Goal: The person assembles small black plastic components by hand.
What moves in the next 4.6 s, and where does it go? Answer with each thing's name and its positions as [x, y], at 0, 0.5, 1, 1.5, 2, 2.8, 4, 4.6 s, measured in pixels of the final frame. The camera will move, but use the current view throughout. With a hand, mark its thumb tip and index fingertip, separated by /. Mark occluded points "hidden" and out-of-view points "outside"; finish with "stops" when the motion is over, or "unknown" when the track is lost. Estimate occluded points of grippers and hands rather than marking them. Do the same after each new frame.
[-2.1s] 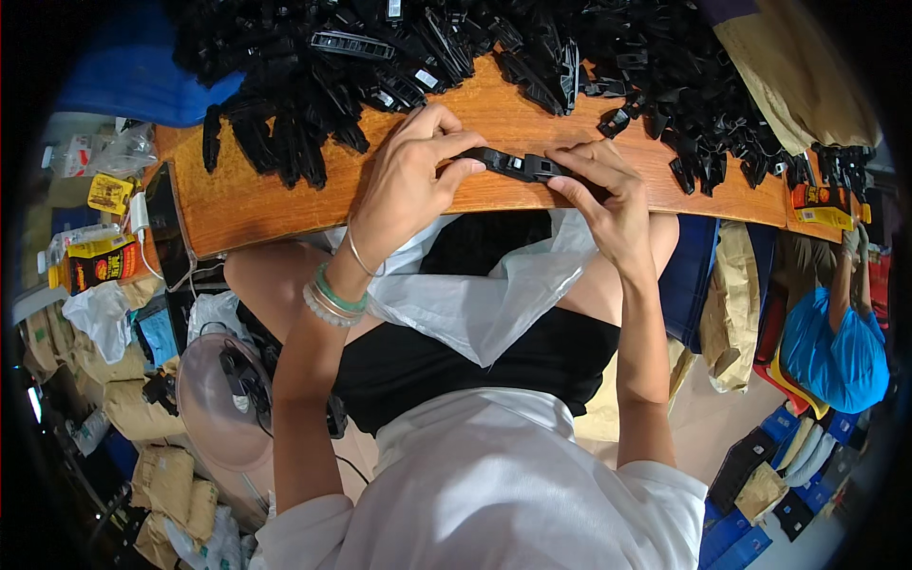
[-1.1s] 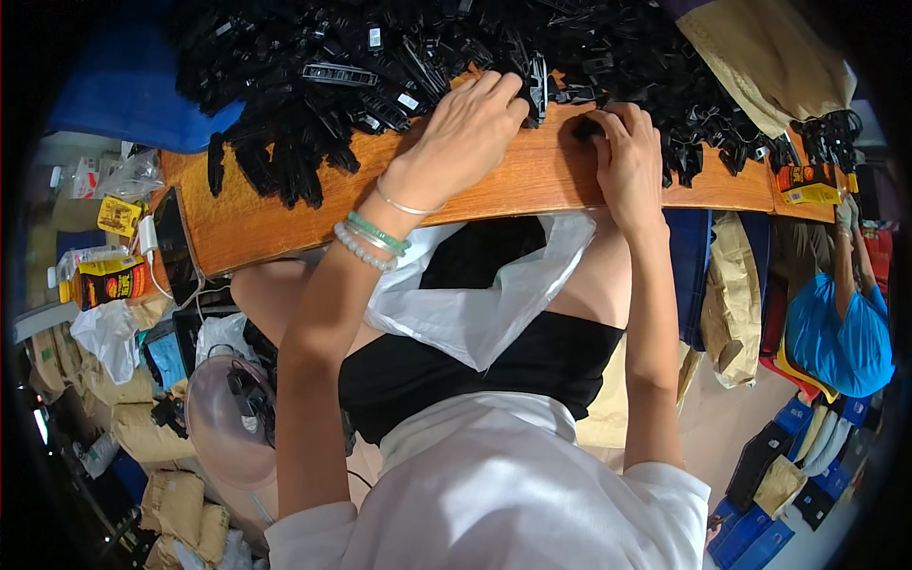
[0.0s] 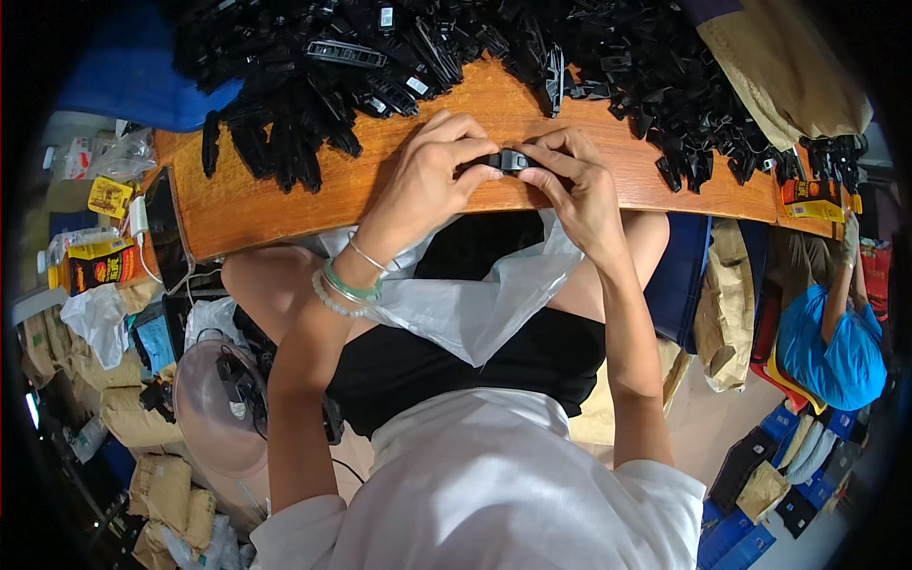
black plastic clip housing: hidden [594, 95] [587, 138] [572, 165] hidden hidden hidden hidden
long black plastic lever: hidden hidden [475, 82] [475, 82] [491, 99] [492, 142] hidden hidden
black plastic clip housing: hidden hidden [565, 117] [565, 117] [565, 117] [537, 153] hidden hidden
long black plastic lever: hidden hidden hidden hidden hidden [496, 92] [501, 119] [501, 160]
black plastic clip housing: hidden hidden hidden hidden hidden hidden [577, 118] [589, 144]
left hand: [496, 181]/[493, 149] [561, 99]/[517, 96] [513, 152]/[493, 138] [505, 158]/[505, 140] [488, 119]/[497, 94] [482, 145]/[482, 124] [512, 131]/[496, 101] [484, 146]/[505, 123]
right hand: [521, 183]/[521, 155] [598, 104]/[596, 90] [588, 129]/[586, 111] [566, 180]/[564, 149] [565, 203]/[560, 177] [540, 171]/[544, 146] [563, 114]/[570, 100] [571, 144]/[582, 120]

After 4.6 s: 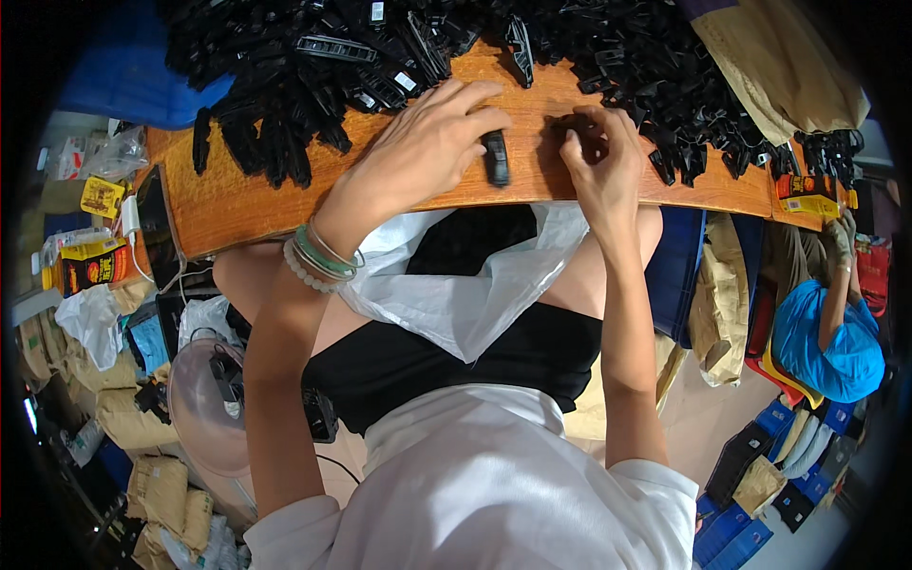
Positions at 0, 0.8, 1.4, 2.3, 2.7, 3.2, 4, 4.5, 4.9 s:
black plastic clip housing: [584, 137] [551, 159] hidden hidden hidden hidden hidden hidden hidden
long black plastic lever: [520, 51] [520, 51] [520, 51] [493, 138] [489, 140] hidden hidden hidden hidden
black plastic clip housing: hidden hidden hidden [550, 135] [528, 146] hidden hidden hidden hidden
long black plastic lever: hidden hidden hidden hidden hidden hidden hidden [489, 66] [463, 137]
left hand: [478, 138]/[499, 115] [488, 145]/[493, 127] [506, 126]/[516, 100] [474, 143]/[477, 121] [485, 151]/[490, 129] [512, 90]/[538, 53] [496, 105]/[537, 59] [465, 103]/[491, 72] [424, 136]/[439, 125]
right hand: [566, 137]/[577, 112] [552, 174]/[557, 147] [554, 205]/[550, 178] [559, 149]/[565, 126] [532, 157]/[529, 130] [603, 17]/outside [576, 30]/[579, 6] [542, 178]/[512, 137] [537, 160]/[527, 129]

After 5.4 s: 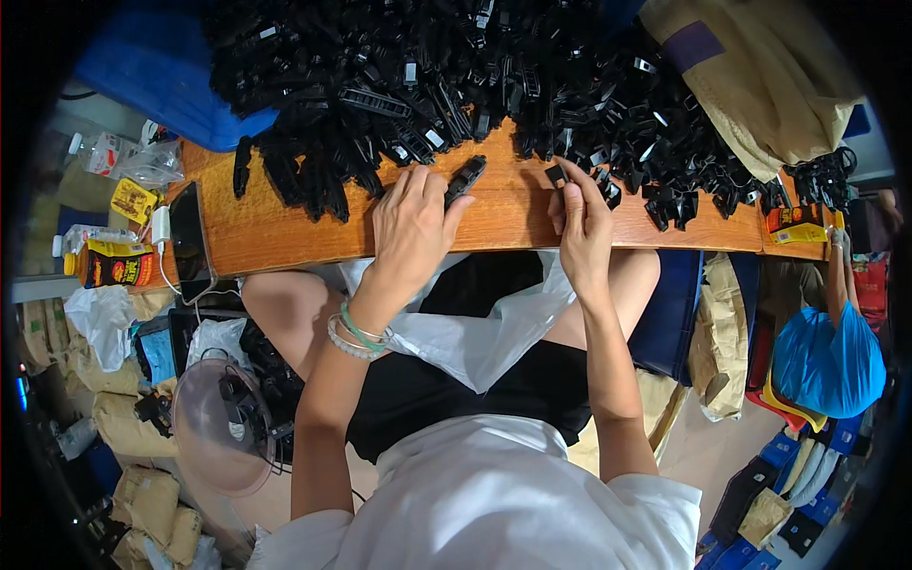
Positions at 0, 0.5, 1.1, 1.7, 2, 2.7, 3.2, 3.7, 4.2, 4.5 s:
long black plastic lever: [463, 180] [514, 206] [508, 217] hidden hidden hidden hidden hidden hidden hidden
black plastic clip housing: [557, 178] [551, 206] [537, 231] hidden hidden hidden hidden hidden hidden hidden
long black plastic lever: hidden hidden hidden [495, 144] [498, 180] [519, 201] hidden hidden hidden hidden
black plastic clip housing: hidden hidden hidden [612, 210] [584, 206] [559, 216] hidden hidden hidden hidden
long black plastic lever: hidden hidden hidden hidden hidden [511, 144] [510, 142] [482, 162] [499, 210] [496, 209]
black plastic clip housing: hidden hidden hidden [594, 180] [594, 180] [594, 180] [594, 180] [577, 193] [544, 215] [529, 215]
left hand: [453, 197]/[444, 184] [498, 204]/[497, 182] [502, 200]/[500, 191] [495, 176]/[505, 153] [492, 185]/[509, 156] [500, 202]/[509, 182] [516, 187]/[515, 153] [478, 186]/[470, 164] [479, 216]/[481, 198] [491, 216]/[491, 197]
right hand: [565, 185]/[555, 163] [547, 225]/[552, 199] [532, 252]/[535, 229] [592, 206]/[612, 198] [572, 215]/[585, 193] [550, 231]/[557, 205] [552, 266]/[549, 242] [569, 202]/[576, 184] [550, 230]/[553, 209] [530, 230]/[534, 205]

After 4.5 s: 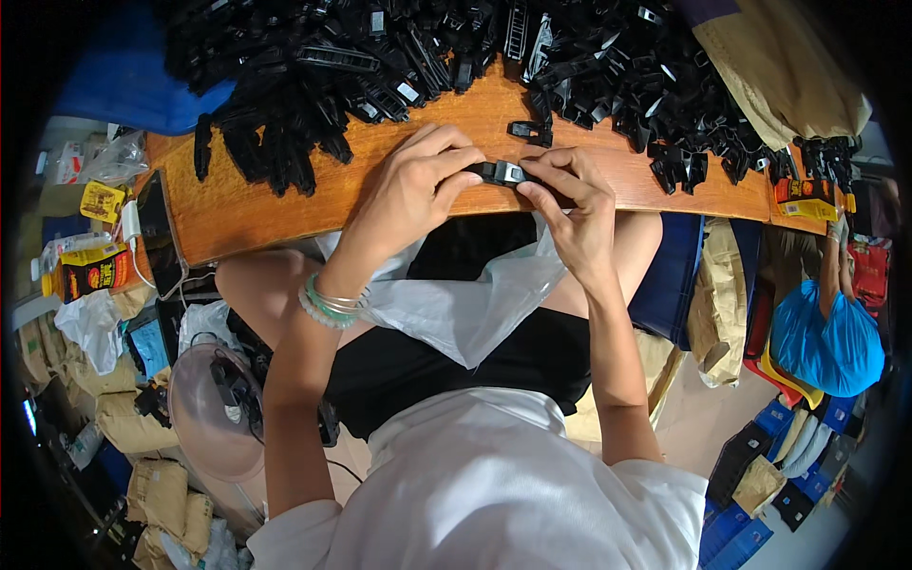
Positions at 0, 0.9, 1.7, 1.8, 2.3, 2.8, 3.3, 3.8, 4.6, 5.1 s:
long black plastic lever: hidden hidden [499, 138] [498, 146] [481, 164] hidden hidden hidden hidden hidden
black plastic clip housing: [529, 131] [544, 127] [560, 151] [542, 153] [526, 169] hidden hidden hidden hidden hidden
long black plastic lever: hidden hidden hidden hidden hidden [471, 78] [489, 162] [502, 167] stops
black plastic clip housing: hidden hidden hidden hidden hidden hidden [610, 133] [591, 140] [586, 170] [546, 172]
left hand: [477, 179]/[477, 158] [490, 115]/[528, 88] [481, 140]/[485, 117] [476, 149]/[481, 126] [494, 174]/[494, 137] [496, 135]/[480, 101] [460, 170]/[469, 151] [487, 177]/[484, 156] stops
right hand: [521, 193]/[525, 166] [521, 143]/[532, 124] [557, 169]/[570, 151] [548, 170]/[557, 146] [530, 200]/[529, 171] [593, 127]/[583, 99] [601, 141]/[602, 112] [582, 143]/[590, 130] [569, 164]/[580, 147] [547, 188]/[546, 162]

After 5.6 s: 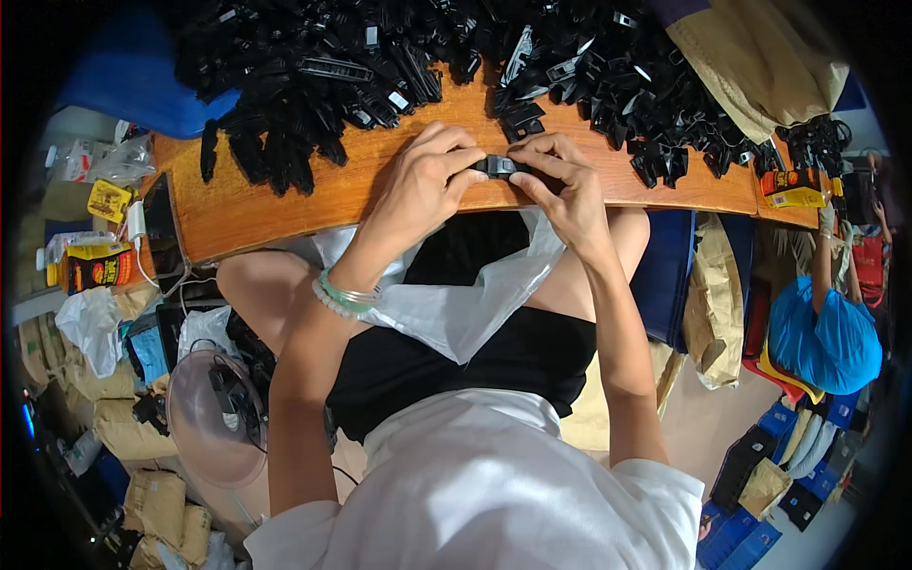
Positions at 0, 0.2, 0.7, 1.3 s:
black plastic clip housing: [513, 168] [530, 229] hidden hidden
left hand: [478, 177]/[482, 152] [505, 206]/[498, 175] [459, 411]/[428, 387] [495, 87]/[487, 74]
right hand: [517, 182]/[515, 158] [514, 237]/[509, 206] [528, 195]/[526, 173] [521, 127]/[541, 111]

